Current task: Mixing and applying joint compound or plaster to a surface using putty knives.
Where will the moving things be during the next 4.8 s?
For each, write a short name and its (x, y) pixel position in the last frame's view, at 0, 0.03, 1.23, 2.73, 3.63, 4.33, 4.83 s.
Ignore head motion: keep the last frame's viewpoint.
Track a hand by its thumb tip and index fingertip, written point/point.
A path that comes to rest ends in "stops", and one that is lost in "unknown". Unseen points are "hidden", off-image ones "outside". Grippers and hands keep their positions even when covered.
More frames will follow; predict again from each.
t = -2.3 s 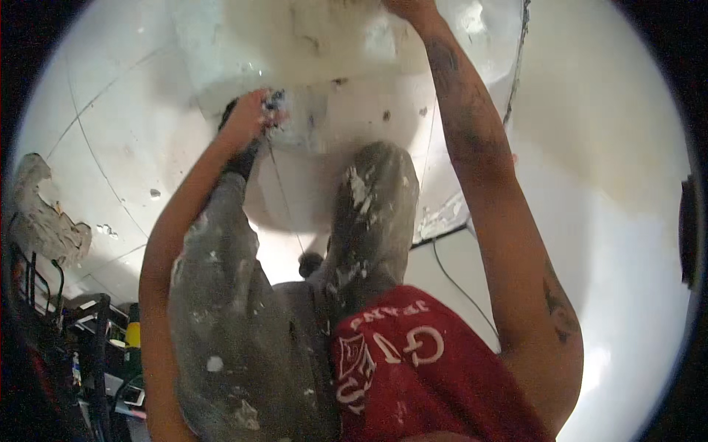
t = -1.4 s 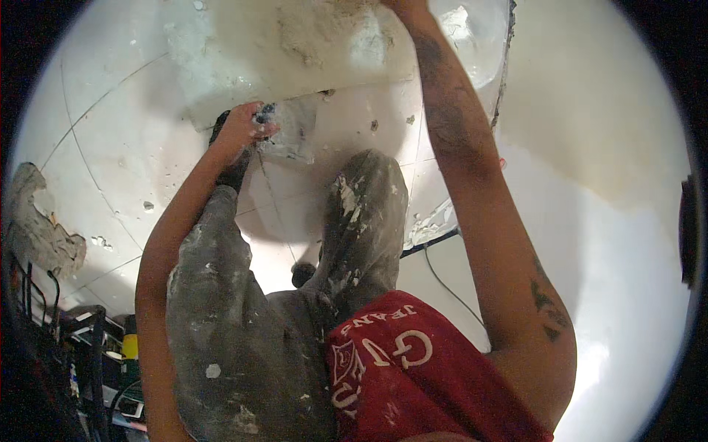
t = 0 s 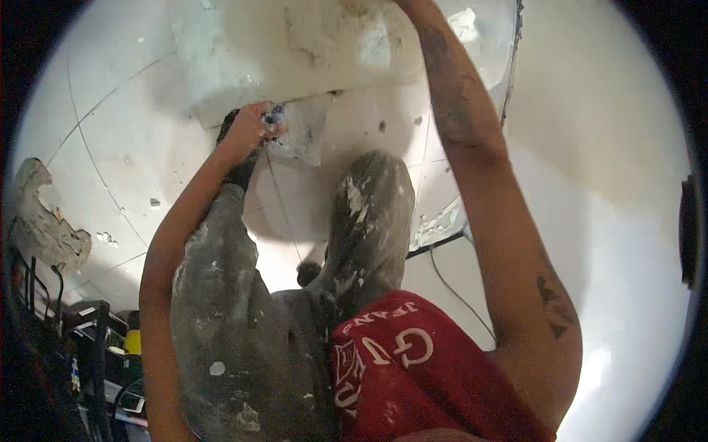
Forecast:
wide silver putty knife with blue grip: (294, 130) (294, 130) (284, 107) (347, 0) (385, 19) (353, 8) (370, 19)
dark plaster-stained scraper: hidden hidden (359, 4) (404, 42) (383, 30) (399, 34) (398, 23)
left hand: (284, 128)/(276, 123) (284, 130)/(276, 125) (283, 109)/(274, 100) (333, 0)/outside (367, 20)/(355, 19) (342, 19)/(332, 13) (363, 42)/(354, 36)
right hand: outside outside (373, 11)/(372, 5) (406, 53)/(416, 46) (391, 40)/(381, 33) (411, 40)/(425, 41) (391, 29)/(416, 33)

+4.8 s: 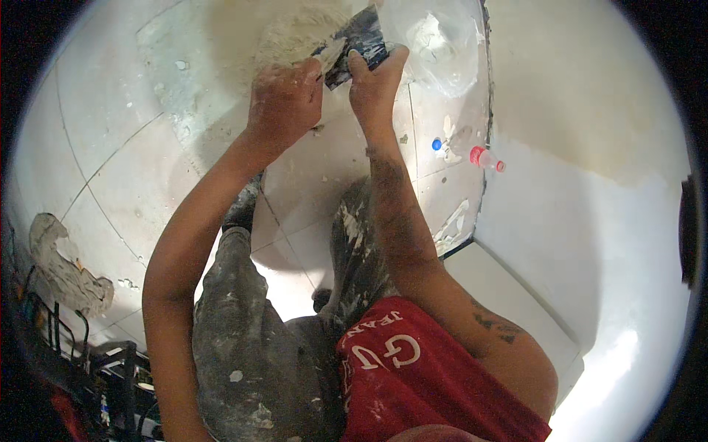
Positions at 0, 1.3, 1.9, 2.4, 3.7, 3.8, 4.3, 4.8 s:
wide silver putty knife with blue grip: (326, 52) (248, 52) (287, 165) (285, 170) (286, 169) (278, 173) (283, 169) (282, 165)
dark plaster-stained scraper: (357, 46) (348, 61) (326, 69) (328, 60) (332, 43) (313, 62) (312, 55) (313, 40)
left hand: (325, 77)/(314, 73) (230, 65)/(227, 63) (270, 167)/(258, 164) (276, 168)/(259, 164) (271, 169)/(252, 168) (270, 167)/(253, 166) stops
right hand: (352, 55)/(377, 53) (363, 69)/(359, 59) (343, 94)/(325, 78) (350, 80)/(335, 69) (342, 55)/(329, 50) (338, 52)/(328, 48) (339, 52)/(325, 48) (321, 41)/(320, 42)

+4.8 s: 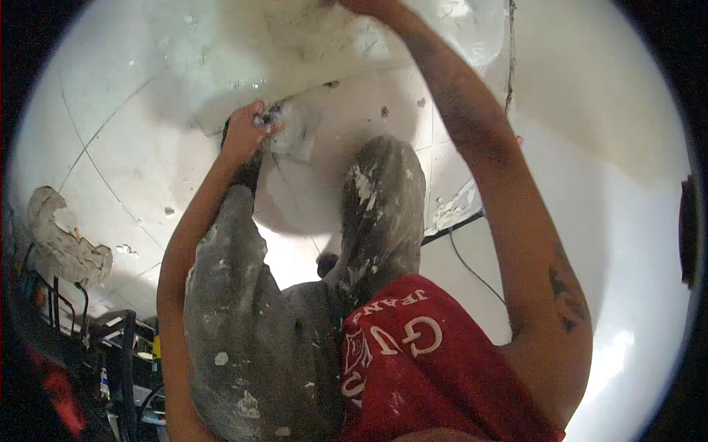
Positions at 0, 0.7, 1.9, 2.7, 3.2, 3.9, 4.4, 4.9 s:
wide silver putty knife with blue grip: (291, 128) (292, 143) (299, 142) (298, 142) (290, 145) (292, 145) (296, 140) (289, 146)
dark plaster-stained scraper: (329, 3) (329, 0) outside outside (326, 11) (321, 26) (323, 19) (325, 21)
left hand: (280, 129)/(263, 127) (280, 122)/(273, 120) (288, 124)/(282, 114) stops
right hand: (337, 5)/(336, 6) outside outside (325, 7)/(324, 1) (343, 19)/(326, 14) (326, 15)/(335, 14) (321, 12)/(338, 6) outside

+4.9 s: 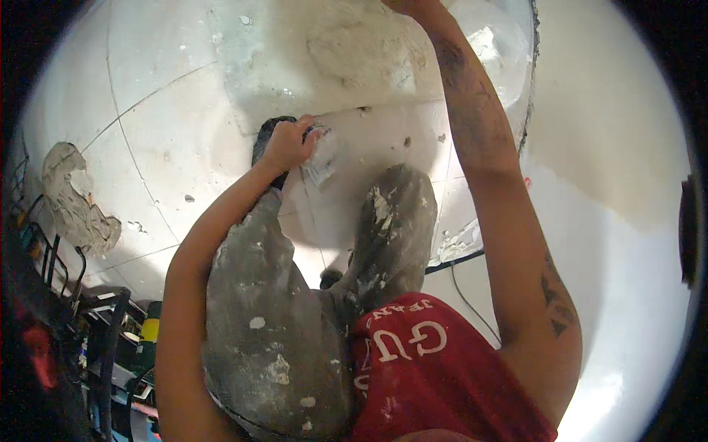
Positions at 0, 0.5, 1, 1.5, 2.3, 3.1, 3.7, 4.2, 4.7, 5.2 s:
wide silver putty knife with blue grip: (321, 154) (324, 150) (322, 151) (322, 151) (325, 151) (302, 123) (313, 29) (339, 63) (288, 55) (390, 41)
dark plaster-stained scraper: (375, 43) (377, 46) (379, 49) (367, 39) (359, 48) (372, 42) (380, 57) (403, 62) (404, 70) (398, 62)
left hand: (320, 131)/(314, 123) (320, 129)/(311, 124) (326, 128)/(318, 121) (321, 127)/(315, 120) (324, 126)/(315, 117) (286, 107)/(281, 112) (312, 21)/(303, 22) (327, 53)/(315, 52) (292, 32)/(284, 25) (394, 40)/(383, 27)
right hand: outside (376, 23)/(381, 22) (404, 59)/(392, 46) (382, 43)/(368, 36) (384, 47)/(374, 33) (394, 54)/(384, 43) (395, 67)/(386, 56) (403, 66)/(406, 57) (405, 57)/(411, 57) (399, 51)/(405, 51)

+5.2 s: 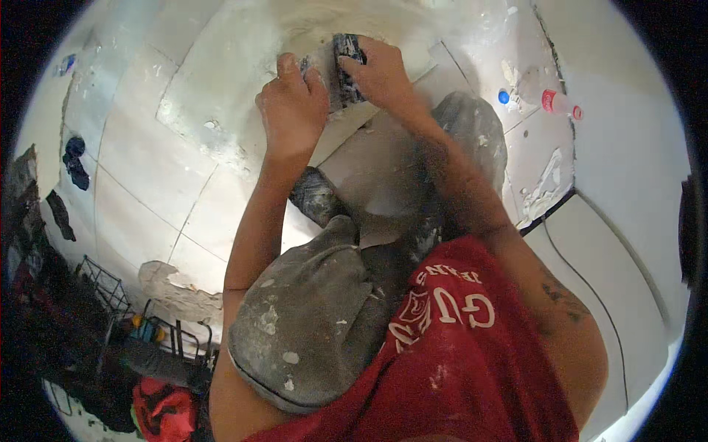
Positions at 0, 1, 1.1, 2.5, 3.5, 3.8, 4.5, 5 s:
wide silver putty knife with blue grip: (313, 70) (313, 53) (309, 54) (287, 93) (294, 103) (312, 108) (226, 124) (325, 175)
dark plaster-stained scraper: (350, 69) (338, 41) (336, 44) (350, 41) (360, 55) (340, 88) (347, 143) (322, 99)
left hand: (315, 67)/(295, 64) (322, 53)/(301, 56) (320, 50)/(300, 54) (277, 91)/(265, 107) (268, 112)/(266, 98) (286, 120)/(288, 107) (236, 138)/(227, 131) (318, 182)/(306, 173)
right hand: (340, 61)/(349, 53) (350, 62)/(338, 60) (352, 61)/(341, 58) (344, 32)/(359, 22) (381, 70)/(372, 46) (379, 104)/(346, 83) (345, 163)/(343, 161) (339, 103)/(324, 95)

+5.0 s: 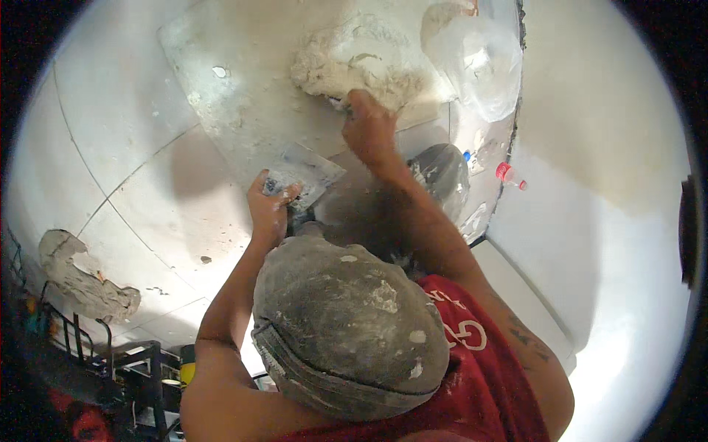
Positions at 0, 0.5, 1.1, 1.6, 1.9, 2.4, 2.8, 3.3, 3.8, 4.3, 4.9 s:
wide silver putty knife with blue grip: (301, 177) (330, 186) (335, 182) (330, 181) (324, 177) (328, 176) (322, 179) (325, 176) (328, 175) stops
dark plaster-stained scraper: (343, 104) (384, 63) (365, 93) (365, 91) (366, 89) (368, 88) (371, 67) (383, 65) (389, 62) (394, 60) (373, 78)
left hand: (297, 183)/(276, 168) (324, 192)/(318, 178) (329, 190)/(320, 176) (328, 178)/(316, 177) (318, 172)/(304, 175) (321, 170)/(306, 167) (319, 173)/(305, 173) (323, 174)/(310, 173) (327, 176)/(310, 165) (330, 174)/(316, 165) (330, 172)/(316, 162)
right hand: (355, 114)/(349, 101) (397, 65)/(392, 46) (371, 111)/(361, 96) (371, 108)/(364, 95) (371, 95)/(367, 83) (366, 99)/(368, 93) (381, 84)/(380, 73) (387, 82)/(383, 70) (382, 76)/(392, 65) (389, 71)/(390, 64) (380, 71)/(384, 63)

